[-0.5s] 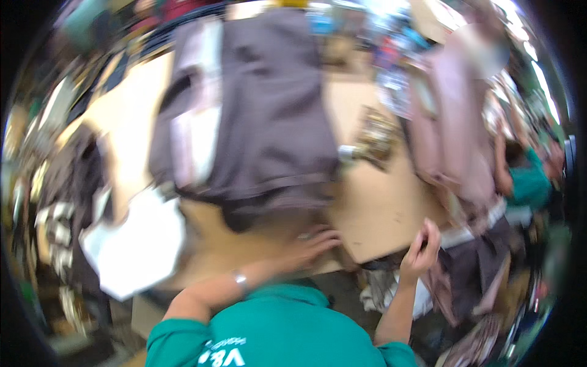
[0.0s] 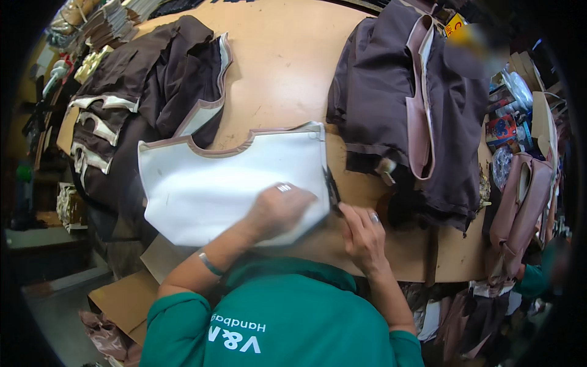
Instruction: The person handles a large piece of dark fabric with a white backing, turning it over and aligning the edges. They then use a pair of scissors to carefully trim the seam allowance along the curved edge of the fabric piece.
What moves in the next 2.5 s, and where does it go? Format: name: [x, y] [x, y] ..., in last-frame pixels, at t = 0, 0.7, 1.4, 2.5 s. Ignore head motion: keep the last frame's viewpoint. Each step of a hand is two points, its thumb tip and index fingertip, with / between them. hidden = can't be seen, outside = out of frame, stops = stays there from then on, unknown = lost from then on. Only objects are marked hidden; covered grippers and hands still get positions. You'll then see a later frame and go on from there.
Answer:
dark brown fabric lining with pink and white trim: [194, 87] [194, 87] [215, 46] [241, 112]
white bag shell with curved pink edge: [234, 191] [218, 183] [219, 175] [204, 181]
small black scissors: [333, 193] [354, 180] [347, 183] hidden
left hand: [303, 206]/[314, 202] [228, 125]/[226, 106] outside [207, 115]/[213, 122]
right hand: [349, 221]/[347, 205] [351, 189]/[358, 170] [311, 197]/[311, 178] [269, 157]/[274, 141]

